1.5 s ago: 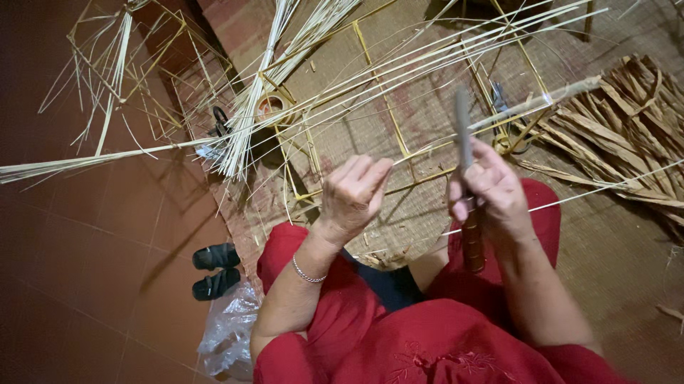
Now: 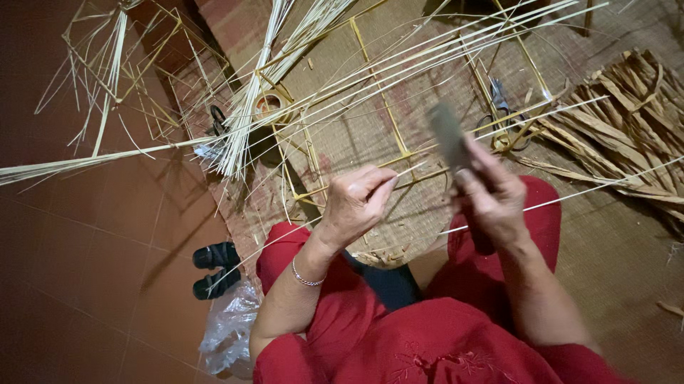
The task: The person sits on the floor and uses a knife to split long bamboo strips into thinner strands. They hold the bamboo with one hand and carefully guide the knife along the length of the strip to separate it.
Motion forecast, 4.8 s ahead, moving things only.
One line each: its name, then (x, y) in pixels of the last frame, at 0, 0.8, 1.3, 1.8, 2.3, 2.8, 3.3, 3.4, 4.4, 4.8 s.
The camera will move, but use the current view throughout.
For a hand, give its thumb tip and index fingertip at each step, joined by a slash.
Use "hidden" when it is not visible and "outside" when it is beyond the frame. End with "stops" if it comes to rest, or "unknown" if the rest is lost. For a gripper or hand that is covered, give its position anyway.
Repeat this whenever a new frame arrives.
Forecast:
wooden-handled knife: (462, 175) (437, 198) (481, 161) (640, 197) (467, 192) (540, 180) (605, 168) (550, 189) (522, 172) (485, 177)
long thin bamboo strip: (417, 166) (413, 163) (410, 166) (373, 165) (391, 183) (394, 163) (413, 145) (434, 141) (476, 151) (473, 153)
left hand: (394, 180)/(395, 177) (392, 177)/(394, 170) (391, 178)/(392, 173) (369, 170)/(374, 167) (393, 183)/(394, 180) (365, 179)/(368, 174) (354, 169)/(356, 166) (367, 172)/(369, 169) (367, 180)/(373, 181) (383, 176)/(386, 169)
right hand: (462, 176)/(470, 139) (435, 200)/(439, 144) (482, 163)/(492, 129) (678, 158)/(657, 156) (466, 182)/(454, 159) (551, 153)/(552, 137) (624, 161)/(612, 130) (553, 170)/(541, 138) (530, 158)/(517, 141) (489, 170)/(482, 151)

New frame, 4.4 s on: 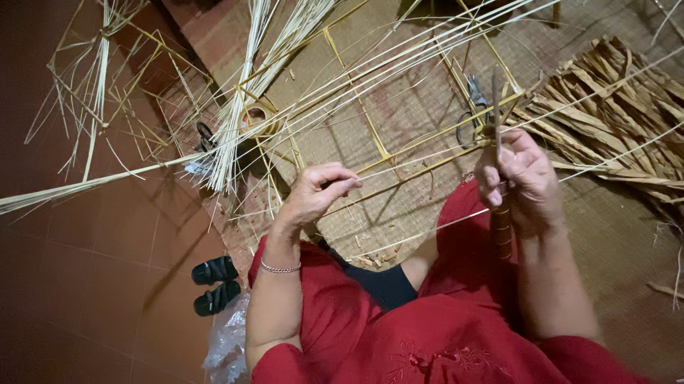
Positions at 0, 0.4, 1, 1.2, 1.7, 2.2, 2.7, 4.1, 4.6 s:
wooden-handled knife: (499, 165) (465, 173) (457, 208) (448, 212) (437, 185) (471, 175) (430, 193) (632, 168) (593, 208)
long thin bamboo strip: (454, 148) (451, 150) (204, 245) (219, 188) (437, 147) (448, 144) (448, 160) (372, 116) (398, 81)
left hand: (353, 184)/(359, 184) (367, 179)/(369, 171) (130, 278)/(114, 278) (195, 204)/(180, 196) (381, 177)/(387, 167) (368, 174)/(366, 167) (376, 188)/(381, 181) (290, 175)/(293, 170) (363, 115)/(362, 107)
right hand: (505, 151)/(493, 136) (467, 165)/(460, 148) (461, 205)/(435, 173) (451, 212)/(424, 179) (435, 171)/(423, 151) (477, 170)/(458, 136) (428, 189)/(421, 174) (659, 142)/(654, 130) (600, 184)/(592, 166)

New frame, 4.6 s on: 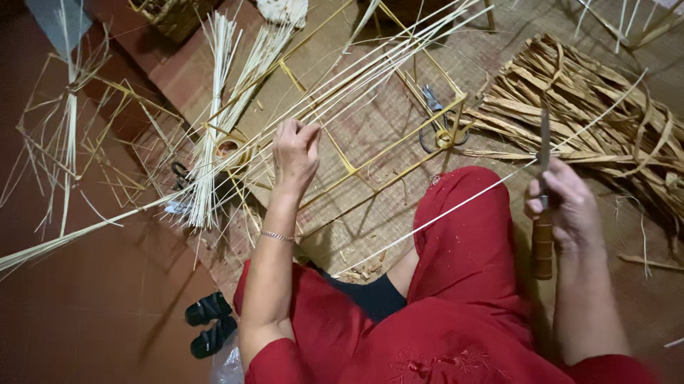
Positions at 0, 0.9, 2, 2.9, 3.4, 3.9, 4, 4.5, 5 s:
wooden-handled knife: (544, 192) (527, 193) (309, 172) (304, 186) (321, 151) (315, 173) (323, 162) (354, 128) (374, 109)
long thin bamboo strip: (502, 180) (503, 167) (313, 137) (316, 142) (315, 150) (326, 132) (327, 139) (340, 138) (337, 129)
left hand: (320, 133)/(318, 126) (411, 204)/(413, 198) (267, 173)/(269, 169) (273, 182)/(272, 175) (251, 198)/(250, 197) (275, 181)/(274, 178) (272, 182)/(271, 180) (260, 191)/(259, 189) (263, 190)/(263, 186)
right hand: (546, 169)/(537, 154) (533, 178)/(522, 155) (303, 167)/(295, 149) (301, 183)/(293, 169) (318, 146)/(313, 132) (313, 168)/(307, 156) (320, 158)/(316, 147) (356, 124)/(352, 107) (375, 100)/(373, 87)

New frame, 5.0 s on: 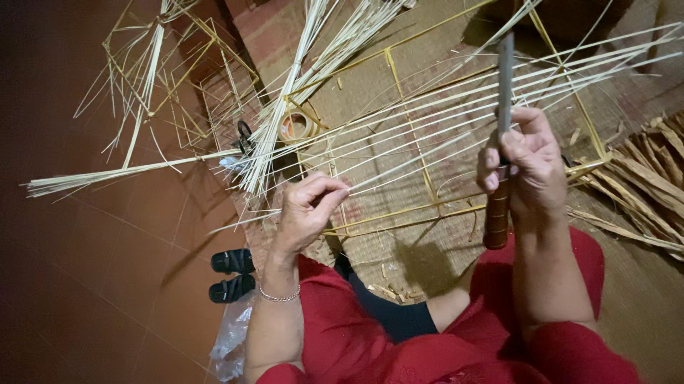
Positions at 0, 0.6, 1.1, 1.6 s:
wooden-handled knife: (502, 144) (430, 178) (411, 192) (442, 170)
long thin bamboo strip: (444, 149) (419, 146) (423, 159) (438, 148)
left hand: (344, 192)/(346, 188) (349, 177)/(353, 175) (368, 184)/(371, 180) (361, 186)/(364, 184)
right hand: (509, 136)/(509, 118) (431, 175)/(419, 152) (413, 187)/(400, 163) (443, 168)/(432, 139)

